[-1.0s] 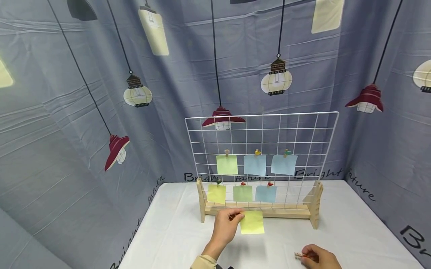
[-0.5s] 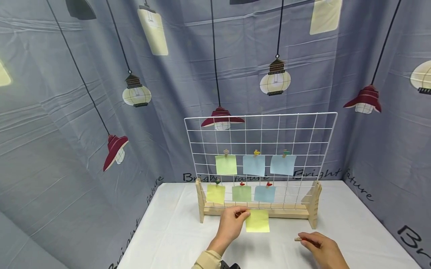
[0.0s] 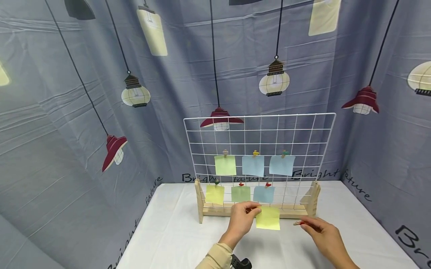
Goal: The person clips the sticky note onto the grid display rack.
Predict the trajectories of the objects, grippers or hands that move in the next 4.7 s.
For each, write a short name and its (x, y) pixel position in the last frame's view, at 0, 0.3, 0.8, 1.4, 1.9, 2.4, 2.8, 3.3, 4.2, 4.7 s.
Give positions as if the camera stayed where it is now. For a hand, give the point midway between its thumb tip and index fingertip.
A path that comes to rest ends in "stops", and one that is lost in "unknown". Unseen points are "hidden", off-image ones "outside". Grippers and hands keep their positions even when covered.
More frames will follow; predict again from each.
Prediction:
yellow sticky note: (268, 218) (274, 217) (282, 210) (288, 202) (291, 198) (291, 197) (291, 196) (290, 194) stops
small wooden clip with red ornament: (298, 223) (301, 215) (297, 200) (297, 189) (297, 187) (296, 186) stops
left hand: (267, 208) (274, 206) (282, 201) (286, 194) (290, 190) (290, 190) (290, 189) (291, 189) (287, 192) (279, 192)
right hand: (307, 222) (309, 214) (306, 200) (308, 189) (308, 187) (304, 186) (302, 185) (303, 185) (301, 185) (295, 193)

